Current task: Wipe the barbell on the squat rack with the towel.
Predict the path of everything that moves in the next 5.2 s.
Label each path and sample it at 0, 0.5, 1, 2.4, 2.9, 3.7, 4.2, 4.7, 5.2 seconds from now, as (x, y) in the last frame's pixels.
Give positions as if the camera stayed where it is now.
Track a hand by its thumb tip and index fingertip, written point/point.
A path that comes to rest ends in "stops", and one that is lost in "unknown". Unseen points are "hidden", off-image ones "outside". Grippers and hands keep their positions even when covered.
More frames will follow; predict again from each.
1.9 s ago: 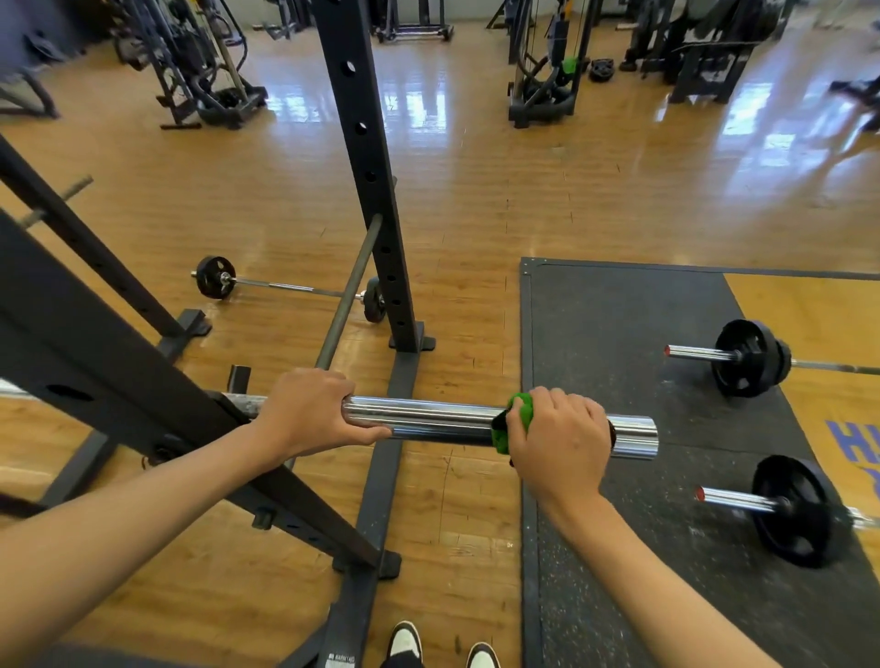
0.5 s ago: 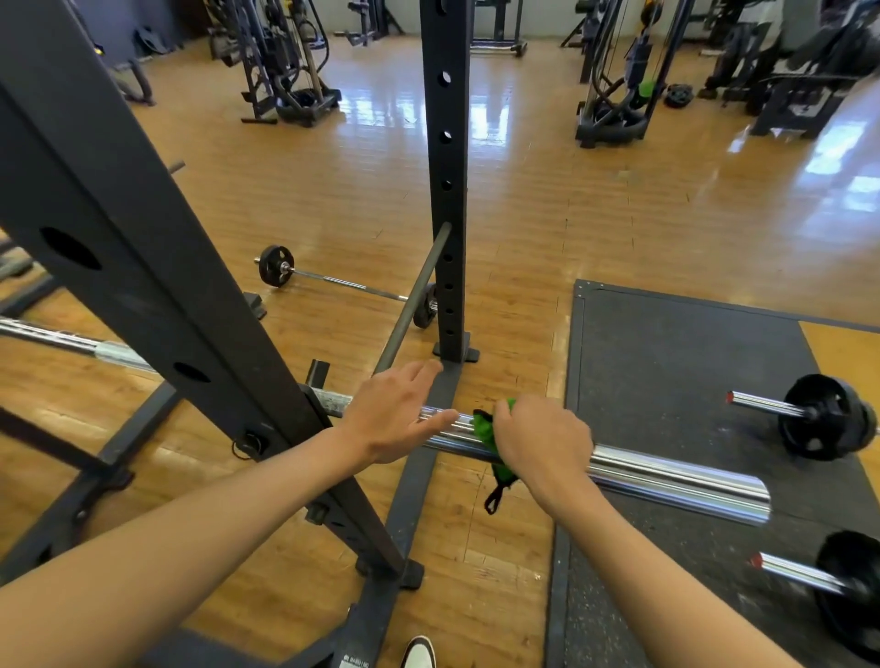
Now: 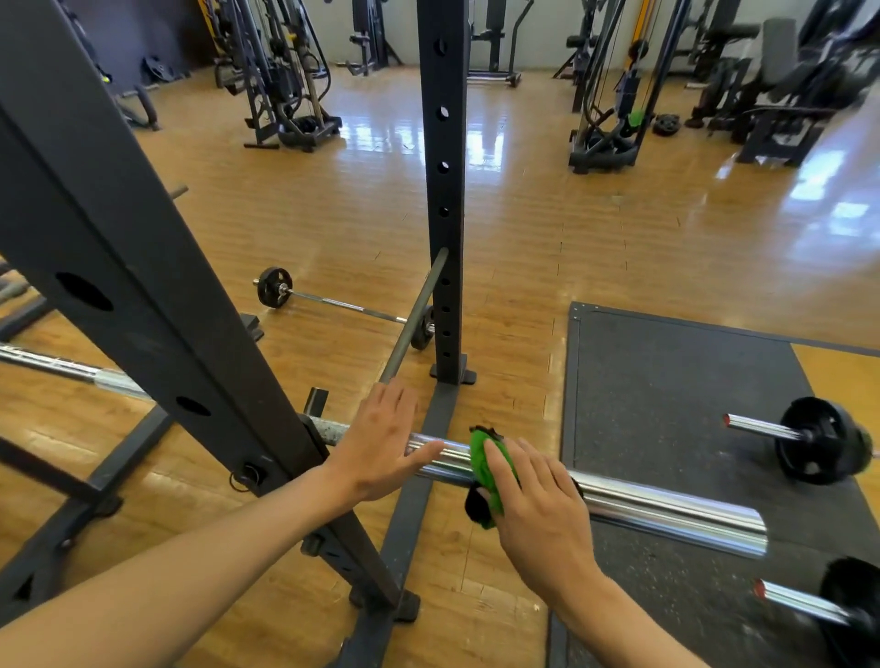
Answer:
green towel with black trim: (485, 472) (428, 429) (441, 465) (426, 492) (419, 471) (453, 451) (435, 447) (417, 442) (295, 541)
left hand: (447, 431)/(418, 416) (426, 416)/(419, 411) (413, 420)/(417, 408) (427, 401)/(419, 409) (434, 418)/(424, 408) (440, 418)/(420, 419) (432, 418)/(425, 411) (426, 446)/(408, 388) (299, 603)/(269, 507)
right hand: (489, 488)/(492, 447) (412, 454)/(413, 435) (449, 414)/(458, 445) (423, 427)/(429, 440) (427, 425)/(432, 445) (447, 455)/(454, 432) (416, 433)/(420, 437) (400, 463)/(394, 429) (285, 560)/(272, 534)

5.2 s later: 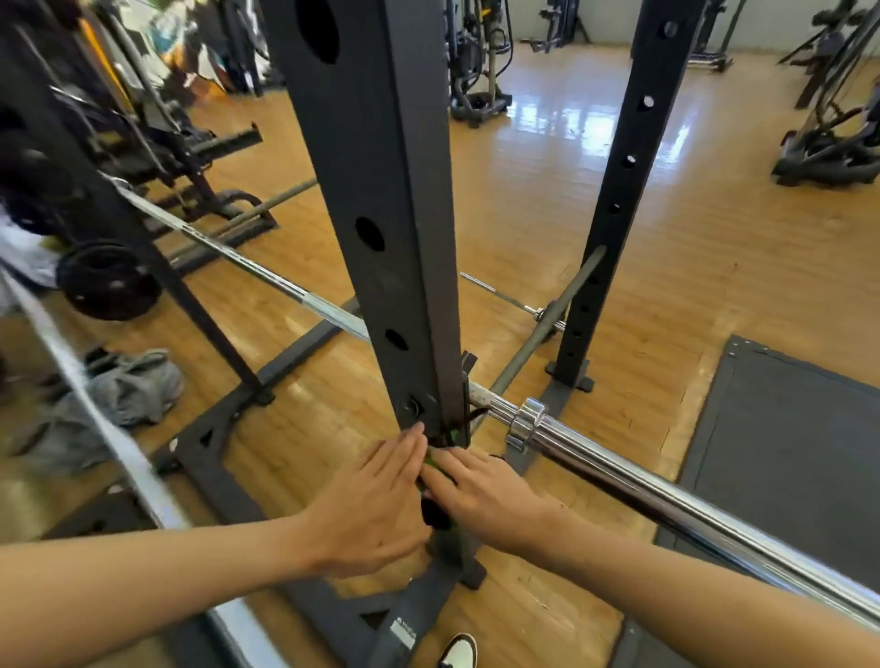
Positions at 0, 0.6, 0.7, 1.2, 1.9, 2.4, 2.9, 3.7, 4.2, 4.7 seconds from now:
green towel with black trim: (435, 475) (332, 441) (335, 453) (326, 405) (346, 273) (374, 290) (395, 349) (378, 328) (389, 328) (396, 326)
left hand: (428, 526)/(416, 440) (315, 450)/(276, 393) (307, 436)/(275, 380) (313, 352)/(301, 312) (331, 264)/(337, 230) (356, 286)/(372, 261) (317, 327)/(354, 303) (328, 323)/(324, 304) stops
right hand: (426, 487)/(417, 462) (318, 430)/(318, 390) (312, 422)/(317, 386) (317, 358)/(329, 340) (354, 245)/(377, 231) (394, 255)/(405, 263) (399, 366)/(415, 348) (370, 321)/(393, 329) (384, 325)/(385, 337) (385, 331)/(398, 334)

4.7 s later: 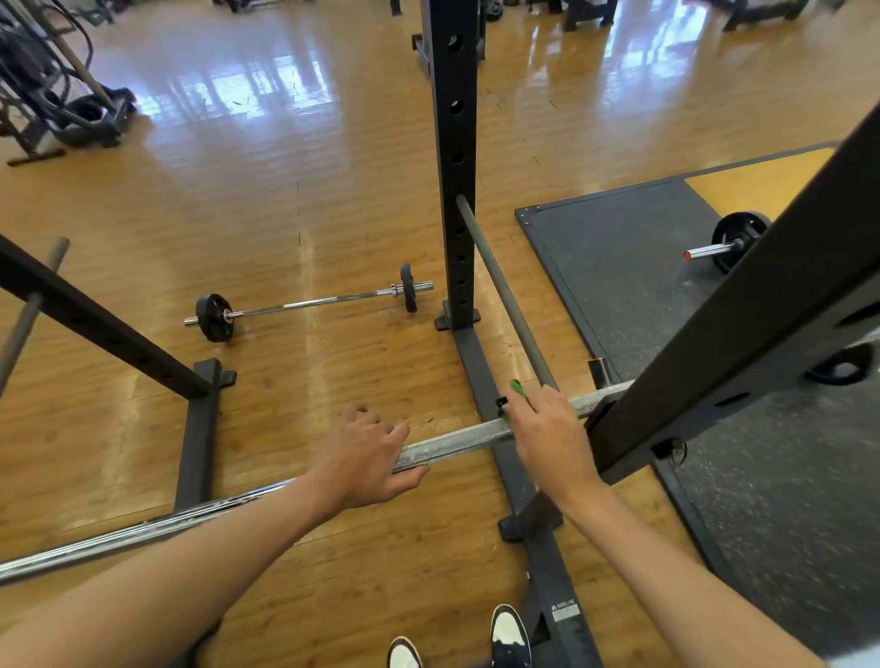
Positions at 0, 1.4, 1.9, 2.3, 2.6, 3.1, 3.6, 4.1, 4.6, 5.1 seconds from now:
green towel with black trim: (513, 395) (456, 418) (485, 409) (508, 402) (525, 397) (532, 397) (516, 405) (519, 408) (510, 408) hidden
left hand: (425, 463)/(386, 448) (402, 468)/(375, 457) stops
right hand: (516, 409)/(516, 401) (459, 421)/(465, 436) (500, 394)/(515, 423) (522, 381)/(527, 414) (523, 411)/(522, 409) (527, 397)/(535, 395) (524, 401)/(528, 422) (527, 399)/(530, 416) (515, 392)/(516, 413) (504, 398)/(509, 421)

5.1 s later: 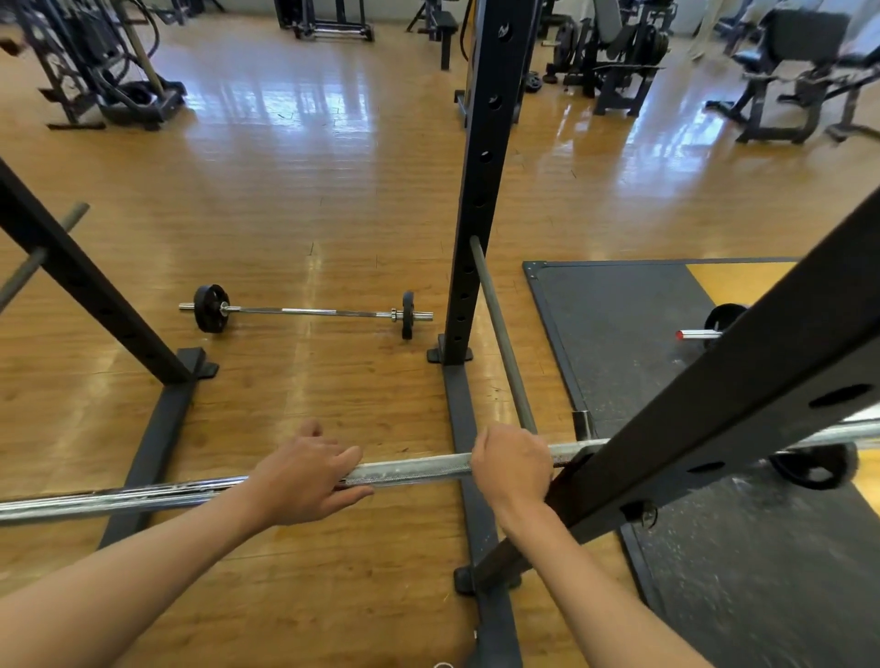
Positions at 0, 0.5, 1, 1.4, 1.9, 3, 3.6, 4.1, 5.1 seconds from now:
green towel with black trim: hidden hidden hidden hidden (429, 453) (441, 453) (475, 463) (475, 466) (363, 469)
left hand: (373, 485)/(342, 475) (371, 484)/(340, 473) (372, 484)/(340, 472) (373, 485)/(339, 473) (372, 484)/(337, 473) (370, 485)/(335, 471) (370, 485)/(334, 473) (370, 485)/(333, 473) (298, 493)/(275, 478)
right hand: (484, 432)/(486, 456) (496, 432)/(497, 451) (454, 447)/(456, 461) (456, 444)/(455, 463) (437, 443)/(436, 464) (441, 466)/(442, 449) (483, 433)/(482, 458) (481, 443)/(481, 450) (369, 475)/(369, 460)

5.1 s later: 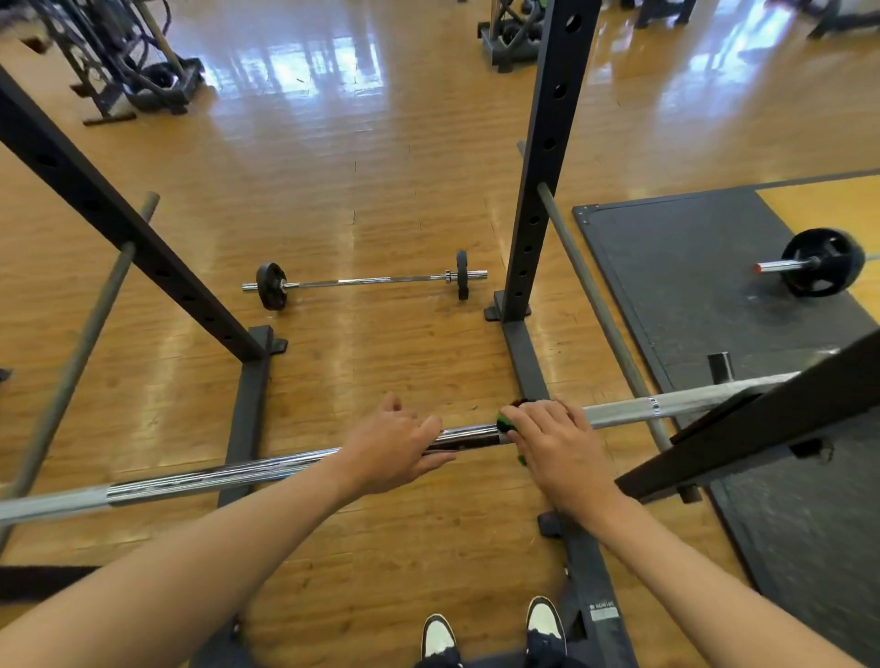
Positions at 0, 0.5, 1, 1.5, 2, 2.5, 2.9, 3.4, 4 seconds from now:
green towel with black trim: (509, 424) (480, 425) (459, 427) (473, 425) (464, 428) (458, 426) hidden hidden hidden
left hand: (454, 450)/(423, 438) (453, 451)/(424, 436) (450, 451)/(422, 434) (454, 451)/(420, 436) (454, 451)/(421, 439) (451, 452)/(421, 438) (394, 467)/(365, 435) (387, 466)/(353, 448) (386, 459)/(352, 450)
right hand: (517, 429)/(512, 416) (487, 425)/(486, 425) (465, 440)/(461, 431) (481, 424)/(483, 426) (472, 432)/(471, 427) (468, 432)/(467, 429) (500, 399)/(507, 429) (510, 400)/(514, 429) (474, 408)/(471, 434)

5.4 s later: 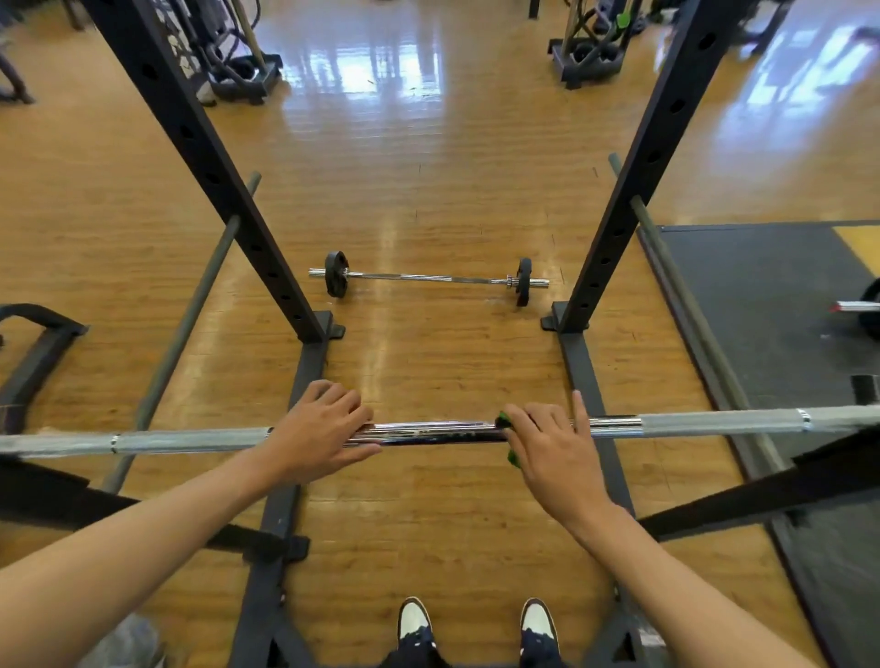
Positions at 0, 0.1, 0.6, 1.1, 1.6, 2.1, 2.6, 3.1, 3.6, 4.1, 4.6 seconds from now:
green towel with black trim: (509, 435) (550, 432) (520, 430) (514, 432) (510, 435) (495, 412) hidden hidden hidden hidden (552, 471)
right hand: (513, 430)/(511, 420) (556, 430)/(556, 416) (526, 425)/(526, 416) (520, 420)/(521, 422) (514, 420)/(514, 421) (501, 407)/(502, 426) (568, 401)/(564, 421) (540, 401)/(538, 428) (553, 396)/(550, 427) (556, 397)/(565, 430) (533, 400)/(537, 431)

